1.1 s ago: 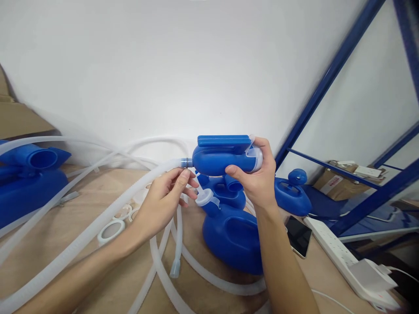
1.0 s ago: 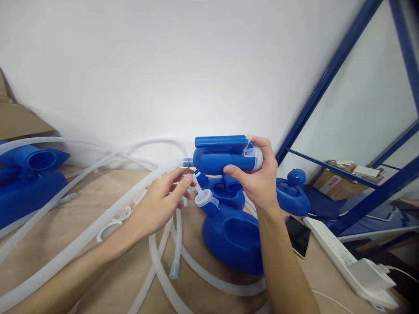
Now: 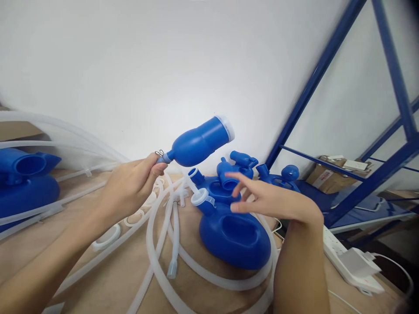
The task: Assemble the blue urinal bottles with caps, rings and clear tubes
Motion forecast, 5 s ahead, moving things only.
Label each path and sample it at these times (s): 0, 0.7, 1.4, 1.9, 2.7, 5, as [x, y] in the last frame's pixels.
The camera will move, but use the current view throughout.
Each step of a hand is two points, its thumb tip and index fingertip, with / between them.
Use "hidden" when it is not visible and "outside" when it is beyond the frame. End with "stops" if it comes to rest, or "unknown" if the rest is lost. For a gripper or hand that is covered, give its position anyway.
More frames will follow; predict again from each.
blue funnel receiver with handle: [200, 144] [218, 164] [212, 144] [213, 143] [201, 144] [278, 177]
blue urinal bottle: [234, 235] [234, 222] [214, 185] [218, 181] [208, 184] [264, 197]
clear corrugated tube: [59, 125] [69, 124] [76, 127] [60, 144] [45, 140] [330, 158]
left hand: [165, 162]/[161, 175] [182, 175]/[174, 189] [184, 173]/[176, 186] [175, 172]/[165, 175] [163, 161]/[162, 156] [158, 212]/[165, 191]
right hand: [229, 205]/[223, 176] [222, 201]/[224, 181] [204, 170]/[228, 162] [213, 164]/[240, 154] [200, 166]/[225, 156] [270, 182]/[285, 180]

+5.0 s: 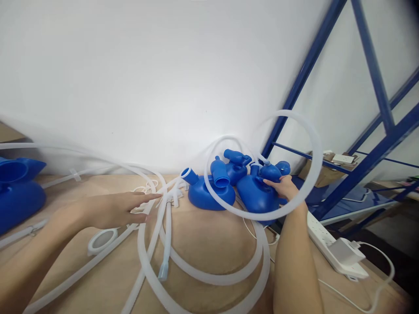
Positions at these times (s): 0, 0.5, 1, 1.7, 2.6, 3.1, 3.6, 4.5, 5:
blue funnel receiver with handle: [270, 173] [267, 170] [264, 170] stops
clear corrugated tube: [317, 153] [287, 155] [290, 155] [241, 96] [250, 101] [257, 119] [269, 116] [249, 135] [249, 135]
blue urinal bottle: [209, 194] [209, 194] [209, 194] [209, 194] [215, 197] [222, 219] [222, 219] [222, 219] [217, 220]
blue funnel receiver with handle: [219, 174] [219, 174] [219, 174] [219, 174] [232, 190] [240, 199] [235, 196] [232, 197] [228, 198]
clear corrugated tube with white cap: [148, 272] [148, 272] [148, 272] [148, 272] [148, 272] [148, 272] [148, 272] [155, 278] [133, 287]
left hand: [149, 214]/[158, 192] [143, 210]/[147, 191] [141, 210]/[146, 190] [144, 213]/[147, 193] [147, 217]/[153, 197] [148, 221]/[157, 201] [161, 216]/[164, 206] [178, 200]/[180, 189] [177, 173]/[172, 176]
right hand: [262, 179]/[276, 176] [262, 178]/[269, 180] [254, 186]/[256, 175] [235, 152]/[215, 137] [216, 183]/[207, 175] [214, 168]/[214, 176] [248, 144]/[240, 151] [230, 185]/[231, 190] [225, 186]/[224, 189]

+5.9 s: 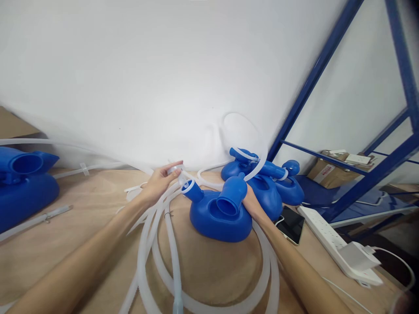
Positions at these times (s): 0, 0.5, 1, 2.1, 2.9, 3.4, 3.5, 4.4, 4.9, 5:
blue funnel receiver with handle: [231, 195] [228, 195] [228, 194] [223, 194] stops
left hand: [182, 167]/[184, 161] [199, 191]/[191, 171] [198, 189]/[190, 175] [199, 184]/[193, 172] [195, 188]/[196, 186] [196, 188]/[195, 187] [196, 188]/[195, 186] [199, 188]/[196, 188] [195, 187]/[199, 186] [195, 187]/[198, 187]
right hand: [230, 185]/[231, 184] [230, 184]/[229, 182] [228, 182]/[221, 178] [229, 186]/[225, 177] [223, 189]/[227, 173] [223, 190]/[225, 173] [223, 190]/[225, 174] [223, 190]/[225, 181] stops

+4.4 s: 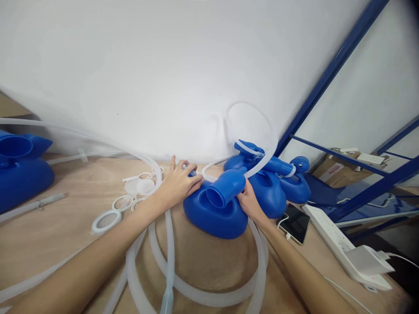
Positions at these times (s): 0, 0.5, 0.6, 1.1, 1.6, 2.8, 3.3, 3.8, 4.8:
blue urinal bottle: [215, 212] [215, 211] [215, 211] [215, 211] [216, 211] hidden hidden [215, 222] [215, 222]
blue funnel receiver with handle: [226, 188] [226, 188] [226, 188] [226, 188] [226, 187] hidden hidden [229, 198] [229, 198]
clear corrugated tube with white cap: [132, 274] [132, 275] [132, 275] [131, 275] [131, 274] [127, 268] [132, 267] [134, 269] [90, 261]
left hand: [201, 181]/[198, 181] [197, 179]/[201, 179] [197, 180]/[200, 180] [199, 181]/[199, 180] [198, 181]/[198, 182] [167, 154]/[166, 149] [174, 162]/[173, 149] [176, 184]/[175, 165] [139, 179]/[145, 174]

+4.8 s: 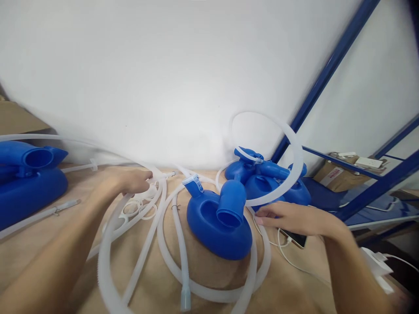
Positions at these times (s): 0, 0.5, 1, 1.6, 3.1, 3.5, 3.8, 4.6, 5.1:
blue urinal bottle: [219, 226] [219, 226] [213, 221] [217, 213] [217, 217] stops
blue funnel receiver with handle: [231, 203] [231, 199] [231, 199] [248, 191] [234, 184] [233, 186] [232, 194] [227, 168] [230, 171]
clear corrugated tube with white cap: [104, 262] [67, 244] [107, 269] [117, 262] [113, 253] [111, 251] [123, 251] [113, 249] [117, 262]
left hand: [146, 185]/[151, 181] [138, 178]/[141, 153] [196, 191]/[190, 176] [195, 169]/[184, 178] [196, 175]/[186, 188] [197, 176]/[182, 193] [201, 176]/[179, 200] [199, 168]/[195, 177] [199, 176]/[188, 185]

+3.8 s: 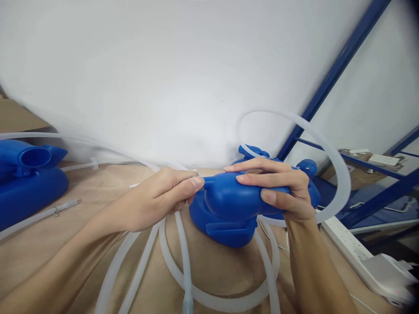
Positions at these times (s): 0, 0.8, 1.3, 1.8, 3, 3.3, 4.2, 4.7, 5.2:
blue funnel receiver with handle: [239, 195] [233, 167] [236, 170] [244, 174] [237, 163] [233, 164] [216, 172] [147, 147] [150, 140]
clear corrugated tube with white cap: [113, 269] [102, 264] [106, 280] [126, 274] [121, 218] [116, 217] [75, 269] [38, 242] [39, 242]
white plastic ring with lid: hidden hidden hidden hidden hidden hidden [150, 215] [147, 211] [148, 200]
left hand: [206, 177]/[181, 203] [203, 167]/[198, 177] [203, 176]/[191, 186] [215, 171]/[195, 196] [195, 163]/[193, 192] [195, 163]/[188, 190] [192, 186]/[195, 156] [129, 134]/[129, 137] [123, 135]/[131, 139]
right hand: [260, 193]/[238, 179] [252, 151]/[249, 140] [247, 153]/[250, 152] [257, 161]/[260, 158] [257, 157]/[259, 154] [250, 167]/[253, 160] [233, 169]/[241, 136] [150, 223]/[158, 218] [154, 189]/[155, 201]

